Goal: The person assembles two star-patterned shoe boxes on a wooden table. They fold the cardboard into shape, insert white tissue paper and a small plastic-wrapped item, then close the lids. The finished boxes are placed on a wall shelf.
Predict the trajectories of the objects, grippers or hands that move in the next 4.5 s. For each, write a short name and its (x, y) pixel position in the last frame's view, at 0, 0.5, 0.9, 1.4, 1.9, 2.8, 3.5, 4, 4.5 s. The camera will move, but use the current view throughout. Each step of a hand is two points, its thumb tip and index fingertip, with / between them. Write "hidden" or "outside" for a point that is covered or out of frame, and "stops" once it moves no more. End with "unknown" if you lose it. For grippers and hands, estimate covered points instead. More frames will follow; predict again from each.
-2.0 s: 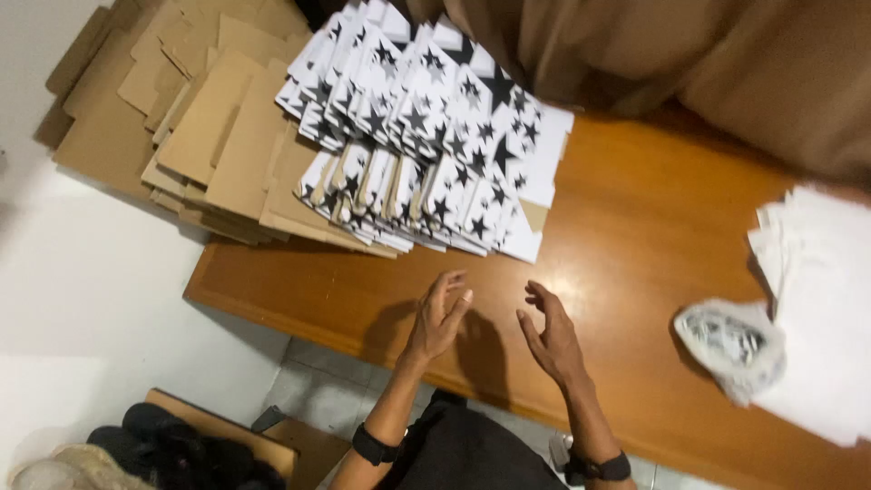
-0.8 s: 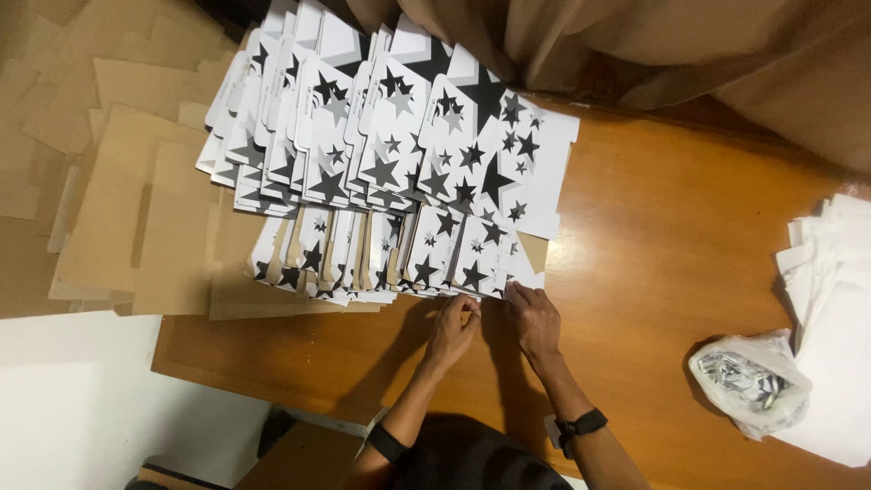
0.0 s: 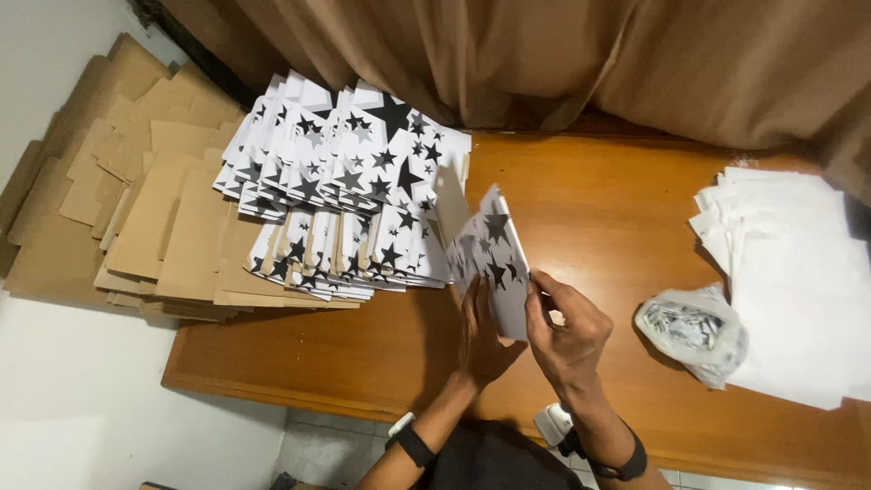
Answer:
star-patterned shoe box: (485, 259) (518, 300) (518, 288) (515, 312) (540, 301) (541, 311) (536, 307) (529, 304) (522, 300)
left hand: (525, 337)/(482, 282) (507, 310)/(511, 324) (555, 335)/(540, 330) (468, 328)/(463, 311) (457, 322)/(455, 290) (486, 323)/(483, 291) (508, 327)/(504, 294) (538, 354)/(520, 291) (518, 327)/(508, 290)
right hand: (532, 287)/(535, 271) (533, 395)/(562, 325) (563, 389)/(555, 356) (578, 351)/(578, 334) (602, 304)/(612, 293) (578, 315)/(601, 289) (536, 354)/(578, 305) (503, 388)/(553, 307) (510, 364)/(534, 317)

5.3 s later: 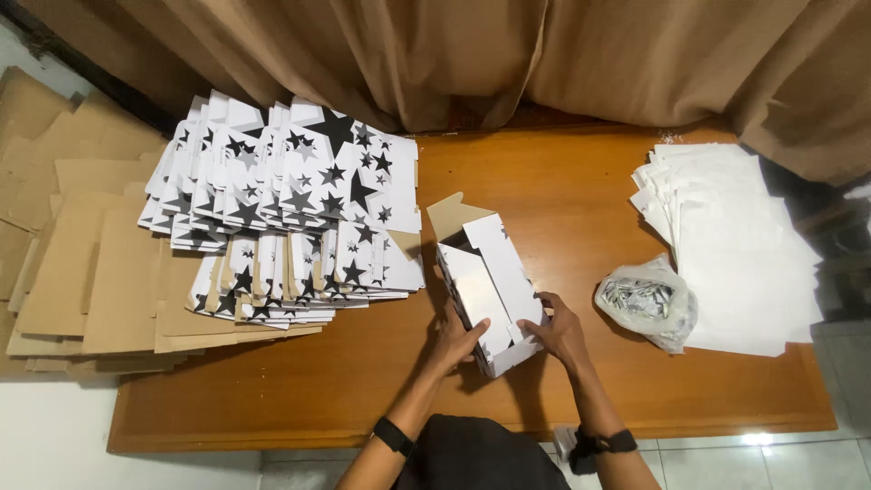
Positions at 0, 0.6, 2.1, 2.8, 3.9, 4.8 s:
star-patterned shoe box: (487, 291) (484, 296) (523, 321) (512, 319) (513, 337) (512, 339)
left hand: (489, 320)/(454, 292) (464, 253)/(436, 216) (451, 326)/(446, 283) (449, 325)/(440, 292) (453, 356)/(446, 308) (461, 360)/(465, 308)
right hand: (520, 323)/(540, 296) (522, 325)/(554, 326) (585, 300)/(589, 292) (571, 324)/(566, 302) (598, 323)/(578, 320) (544, 358)/(557, 327)

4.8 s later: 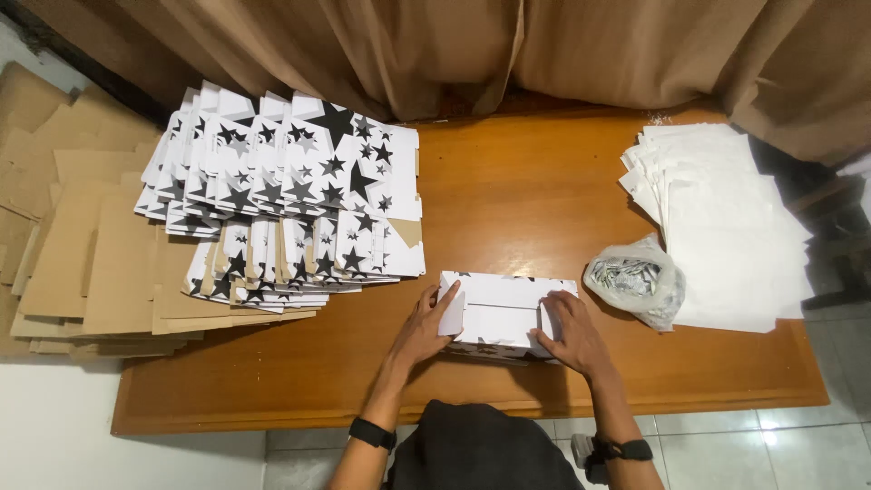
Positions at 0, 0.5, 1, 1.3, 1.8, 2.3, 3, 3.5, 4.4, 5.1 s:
star-patterned shoe box: (504, 313) (508, 316) (509, 316) (508, 316) (507, 319) (505, 319) (506, 313) (513, 260) (503, 301) (508, 299)
left hand: (454, 336)/(456, 284) (464, 336)/(460, 285) (454, 338)/(468, 299) (465, 339)/(474, 307) (460, 347)/(474, 319) (472, 345)/(469, 314) (474, 333)/(444, 301) (451, 299)/(428, 274) (419, 321)/(417, 309) (464, 318)/(458, 310)
right hand: (535, 331)/(548, 301) (541, 363)/(543, 314) (535, 360)/(544, 315) (532, 356)/(545, 318) (532, 355)/(544, 323) (531, 356)/(543, 322) (539, 345)/(558, 319) (578, 316)/(591, 293) (562, 335)/(576, 340) (551, 318)/(552, 304)

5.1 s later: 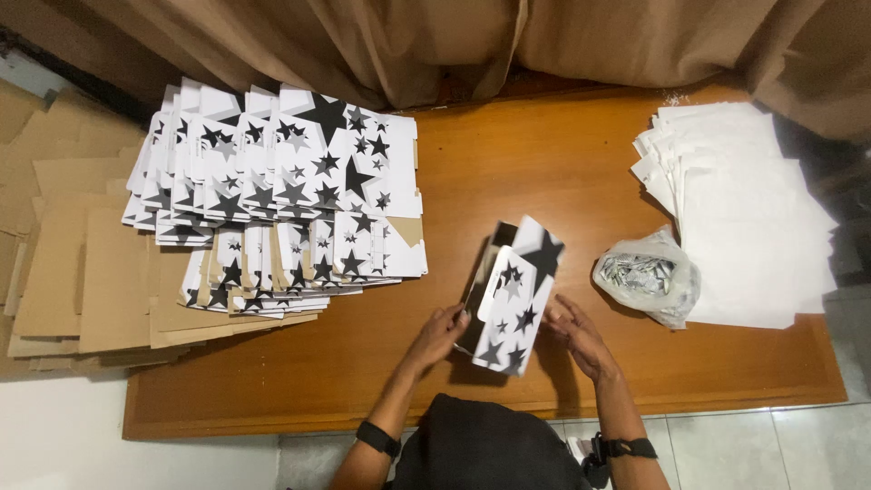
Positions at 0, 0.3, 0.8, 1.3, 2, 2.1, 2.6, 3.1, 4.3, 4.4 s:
star-patterned shoe box: (510, 295) (513, 292) (511, 292) (508, 294) (502, 277) (497, 271) (497, 275) (495, 280) (460, 284) (460, 284)
left hand: (466, 316)/(459, 306) (453, 287)/(450, 296) (456, 278)/(440, 248) (452, 325)/(423, 301) (457, 293)/(426, 256) (457, 288)/(429, 252) (451, 301)/(426, 271) (456, 333)/(435, 301) (706, 314)/(684, 282) (722, 303)/(699, 274)
right hand: (555, 315)/(556, 299) (580, 301)/(593, 286) (599, 308)/(579, 318) (569, 317)/(573, 291) (559, 310)/(559, 251) (557, 306)/(555, 250) (544, 309)/(569, 271) (542, 324)/(565, 283) (756, 326)/(768, 304) (775, 315)/(780, 297)

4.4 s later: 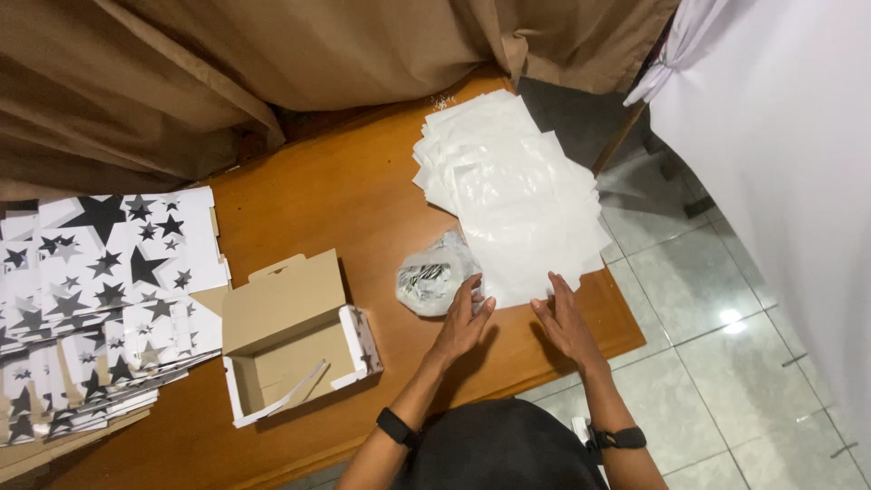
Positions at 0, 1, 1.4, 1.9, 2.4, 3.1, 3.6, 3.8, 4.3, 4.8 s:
white tissue paper sheet: (521, 229) (523, 221) (529, 227) (534, 240) (449, 326) (311, 349) (306, 353) (308, 352) (274, 360) (297, 354)
left hand: (491, 300)/(478, 276) (540, 317)/(521, 270) (514, 298)/(520, 286) (489, 296)/(488, 287) (370, 335)/(377, 336) (227, 388)/(231, 394) (239, 381)/(241, 389) (242, 381)/(242, 390) (236, 371)/(235, 357) (290, 396)/(276, 352)
right hand: (534, 299)/(553, 274) (553, 264)/(569, 240) (563, 260)/(569, 251) (555, 296)/(603, 252) (506, 312)/(501, 304) (395, 314)/(400, 314) (375, 316)/(386, 315) (374, 318)/(387, 317) (319, 344)/(306, 316) (338, 370)/(310, 333)

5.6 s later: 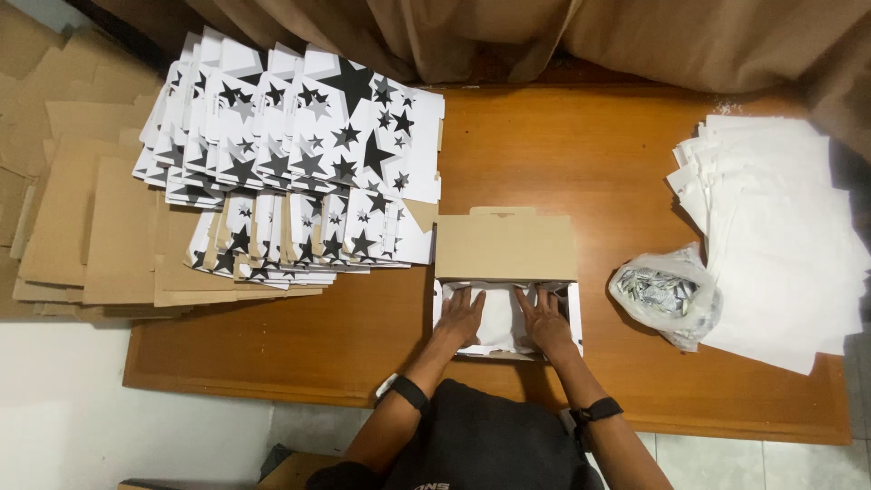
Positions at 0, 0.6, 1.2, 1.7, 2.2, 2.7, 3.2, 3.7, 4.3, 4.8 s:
star-patterned shoe box: (505, 286) (505, 286) (505, 286) (505, 286) (505, 286) (505, 286) (505, 286) (505, 286) (496, 282) (501, 310)
small plastic-wrapped packet: hidden hidden hidden hidden hidden (647, 292) (551, 308) (475, 309) (481, 300) hidden
left hand: (479, 343)/(481, 290) (463, 332)/(477, 287) (566, 316)/(567, 298) (637, 313)/(631, 301) (640, 300)/(641, 296) (652, 287)/(653, 285) (548, 305)/(546, 303) (476, 312)/(476, 302) (436, 265)/(420, 253) (396, 268)/(431, 273)
right hand: (519, 339)/(520, 286) (525, 322)/(519, 290) (588, 325)/(584, 311) (666, 320)/(664, 309) (658, 305)/(658, 298) (670, 296)/(672, 289) (567, 313)/(567, 308) (519, 311)/(517, 297) (547, 269)/(586, 251) (604, 274)/(571, 274)

